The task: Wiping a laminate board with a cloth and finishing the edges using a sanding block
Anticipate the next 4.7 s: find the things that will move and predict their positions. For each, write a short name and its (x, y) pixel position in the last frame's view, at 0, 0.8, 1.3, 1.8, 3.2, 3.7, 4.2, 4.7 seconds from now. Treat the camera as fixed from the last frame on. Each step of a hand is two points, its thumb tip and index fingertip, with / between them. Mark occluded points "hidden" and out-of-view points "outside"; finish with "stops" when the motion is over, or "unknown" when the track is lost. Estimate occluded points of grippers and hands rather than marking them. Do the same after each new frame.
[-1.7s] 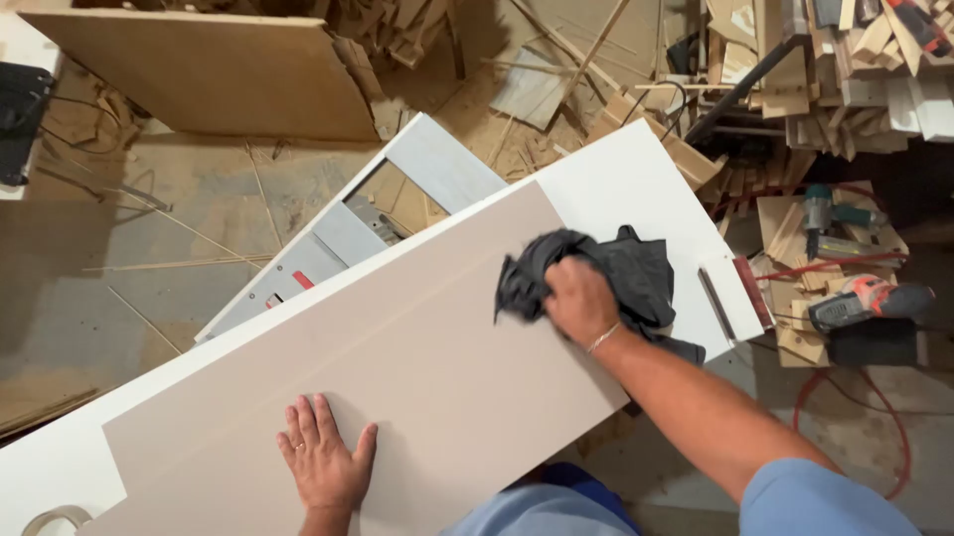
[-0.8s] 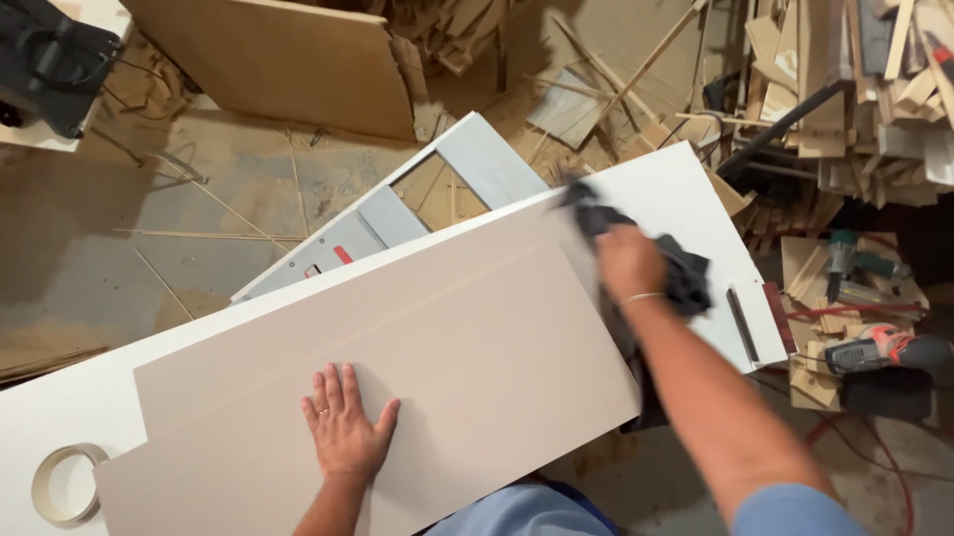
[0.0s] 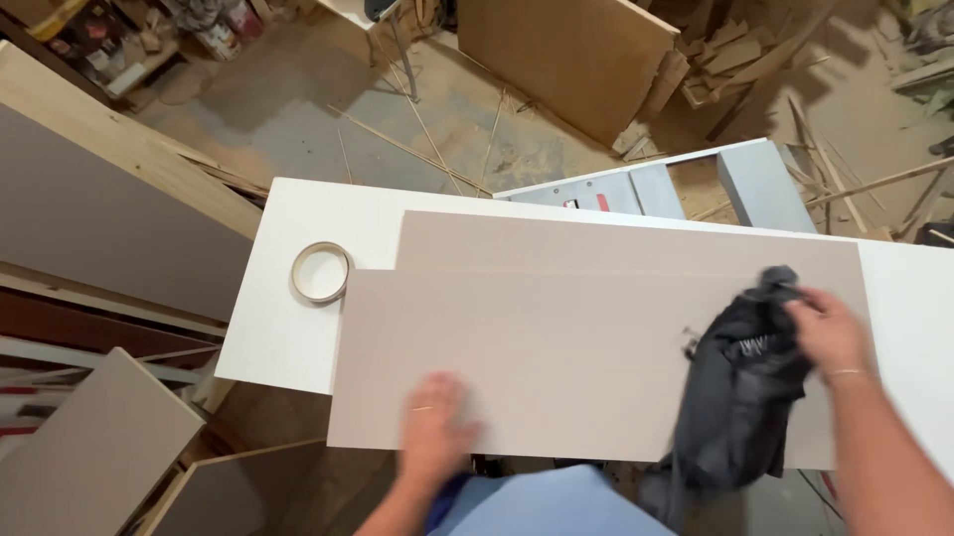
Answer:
dark gray cloth: (738, 387) (480, 346) (577, 438) (888, 470) (921, 310) stops
beige laminate board: (581, 365) (580, 363) (574, 368) (570, 357) (559, 324) (571, 335) (582, 345) (648, 375)
white and black sanding block: outside outside outside hidden outside (856, 433) (907, 448) (758, 474)
left hand: (474, 423)/(463, 384) (333, 409)/(348, 408) (330, 408)/(327, 401) (573, 441)/(573, 386) (480, 305)/(440, 291) unknown
right hand: (790, 303)/(795, 292) (378, 331)/(377, 295) (482, 465)/(475, 433) outside outside (868, 438)/(875, 423) (912, 452)/(922, 443) (759, 490)/(768, 461)

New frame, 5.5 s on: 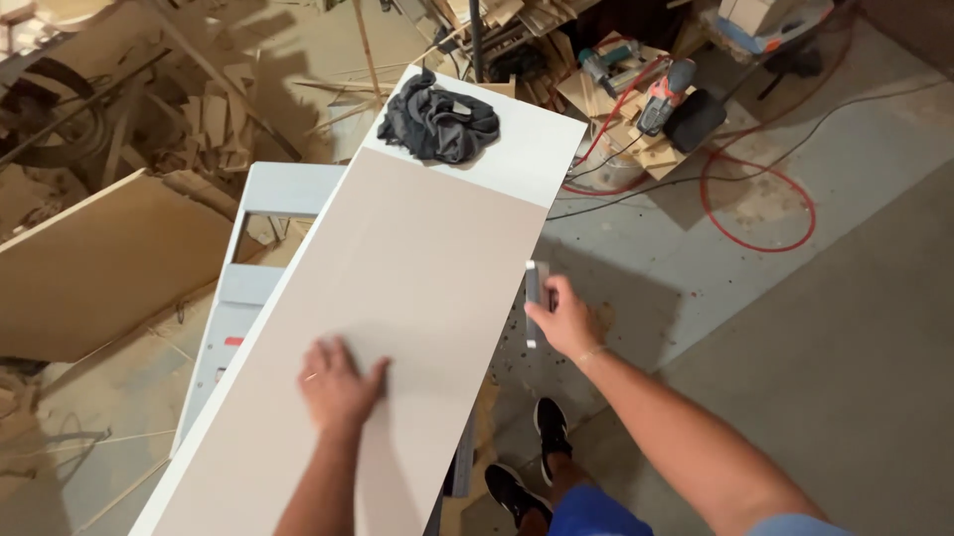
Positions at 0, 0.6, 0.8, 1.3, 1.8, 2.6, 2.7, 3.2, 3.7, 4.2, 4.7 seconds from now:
beige laminate board: (380, 365) (390, 343) (398, 335) (400, 330) (395, 330) (398, 333) (397, 334) (399, 333) (393, 355) (387, 390) (384, 388)
white and black sanding block: (537, 304) (549, 221) (512, 305) (528, 264) (531, 244) (501, 329) (526, 279) (509, 319) (474, 371) (467, 395) (440, 438)
left hand: (388, 364)/(345, 344) (376, 368)/(329, 336) (376, 368)/(330, 335) (378, 368)/(331, 334) (377, 368)/(330, 334) (377, 366)/(331, 332) (377, 367)/(331, 333) (377, 369)/(330, 335) (377, 364)/(332, 333) (349, 490)/(299, 456) outside
right hand: (524, 310)/(544, 292) (540, 227)/(556, 211) (508, 310)/(520, 295) (524, 271)/(535, 254) (526, 250)/(536, 228) (501, 331)/(509, 299) (525, 281)/(533, 255) (508, 322)/(514, 288) (493, 362)/(476, 365) (462, 406)/(457, 388) (446, 455)/(442, 442)

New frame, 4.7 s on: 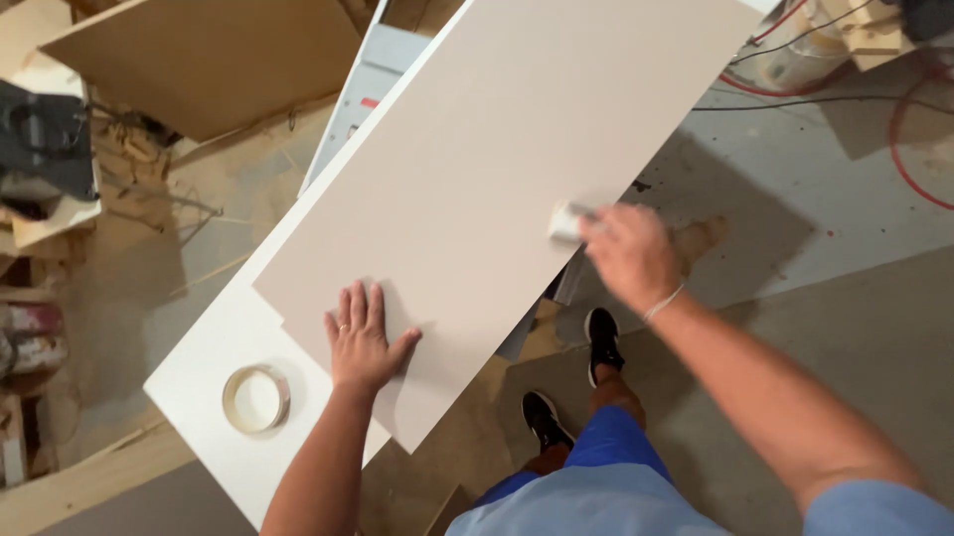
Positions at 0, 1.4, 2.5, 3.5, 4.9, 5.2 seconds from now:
beige laminate board: (507, 186) (468, 235) (499, 215) (502, 201) (495, 188) (510, 194)
white and black sanding block: (572, 225) (413, 467) (561, 268) (526, 307) (774, 5) (594, 215)
right hand: (573, 244)/(574, 229) (427, 477)/(410, 476) (563, 297)/(557, 282) (533, 305)/(526, 295) (759, 44)/(768, 20) (598, 233)/(613, 240)

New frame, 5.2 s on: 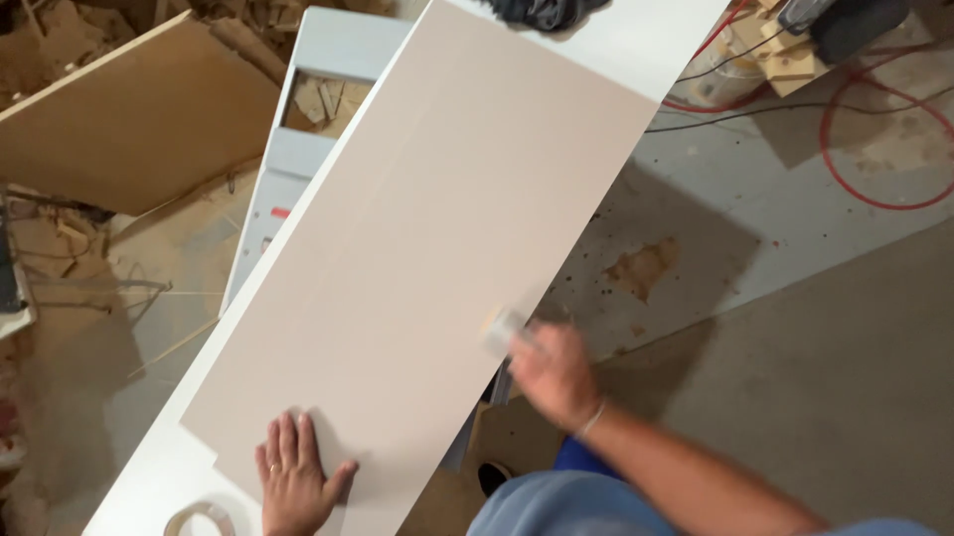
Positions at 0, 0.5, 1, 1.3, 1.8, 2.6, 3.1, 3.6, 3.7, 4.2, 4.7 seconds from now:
dark gray cloth: (546, 12) (546, 12) (546, 12) (546, 12) (546, 12) (546, 12) (546, 12) (546, 12) (546, 12) (546, 12) outside
beige laminate board: (440, 283) (420, 318) (402, 367) (403, 366) (406, 363) (436, 295) (416, 287) (427, 256) (434, 249) (434, 246) (431, 274)
white and black sanding block: (508, 333) (480, 380) (422, 501) outside outside (521, 324) (502, 357) (608, 177) (637, 127) (633, 3) (663, 9)
left hand: (354, 465)/(302, 417) (345, 471)/(308, 418) (356, 504)/(311, 429) unknown
right hand: (515, 351)/(530, 359) (480, 419)/(474, 405) outside/(406, 535) outside outside (535, 345)/(524, 337) (519, 368)/(517, 362) (616, 200)/(617, 172) (644, 146)/(650, 117) (623, 20)/outside outside

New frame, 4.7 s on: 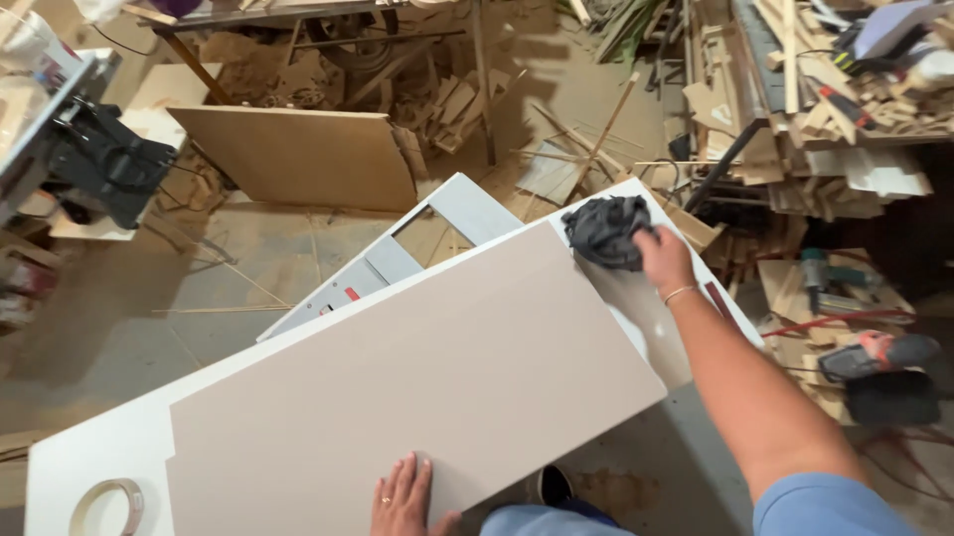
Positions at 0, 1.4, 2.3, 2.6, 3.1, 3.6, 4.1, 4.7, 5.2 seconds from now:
dark gray cloth: (608, 232) outside (610, 459) (637, 466) (729, 448) (530, 533) outside outside outside
beige laminate board: (425, 402) (360, 497) (420, 397) (417, 395) (417, 392) (407, 404) (392, 419) (391, 443) (388, 437)
left hand: (459, 512)/(424, 461) (448, 509)/outside (410, 491)/(385, 408) (406, 493)/(384, 408) (406, 494)/(384, 409) (366, 500)/(371, 416) (310, 502)/(317, 419) (309, 508)/(316, 426) (306, 513)/(314, 429)
right hand: (640, 234)/(640, 247) outside (626, 461)/(628, 465) (574, 490)/(574, 479) (661, 439)/(667, 416) (560, 506)/(563, 511) outside outside outside

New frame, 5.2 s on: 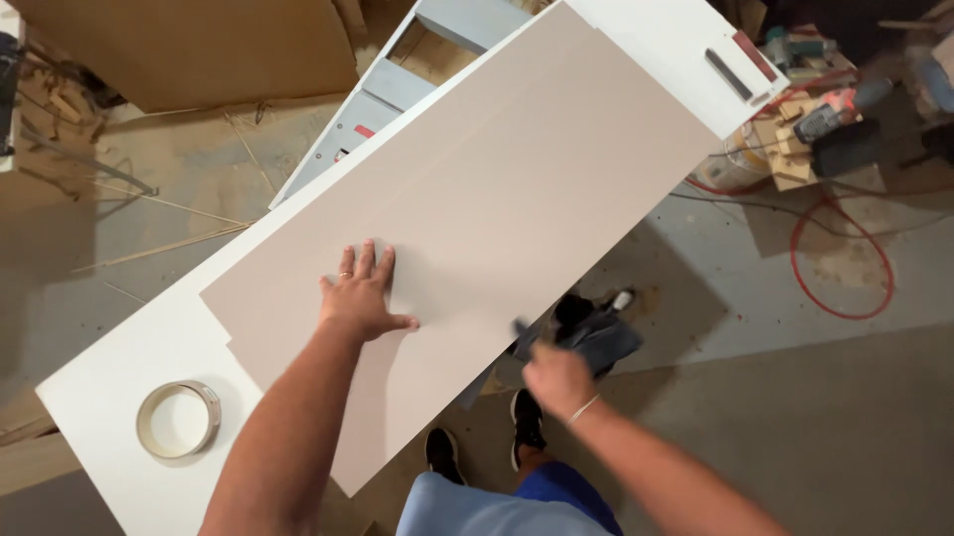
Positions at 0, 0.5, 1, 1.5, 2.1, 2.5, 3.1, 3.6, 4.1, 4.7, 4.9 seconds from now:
dark gray cloth: (584, 337) (521, 411) (445, 455) (396, 502) (429, 462) (464, 452) (455, 434) (633, 279) (672, 210) (693, 220) (711, 166)
beige laminate board: (470, 238) (469, 248) (459, 254) (455, 257) (466, 259) (465, 262) (474, 248) (475, 238) (458, 240) (461, 221) (479, 217)
left hand: (413, 325)/(389, 252) (357, 383)/(347, 301) (358, 385)/(345, 302) (358, 388)/(344, 303) (358, 386)/(346, 303) (356, 385)/(345, 299) (357, 378)/(346, 292) (350, 379)/(339, 294) (347, 382)/(336, 294) (505, 319)/(453, 285) (539, 324)/(512, 270)
right hand: (529, 369)/(534, 363) (515, 379)/(527, 368) (471, 428)/(481, 423) (407, 509)/(422, 500) (426, 491)/(437, 484) (405, 504)/(417, 496) (464, 448)/(469, 446) (627, 277)/(636, 276) (662, 229)/(668, 224) (710, 128)/(713, 149) (709, 115)/(707, 136)

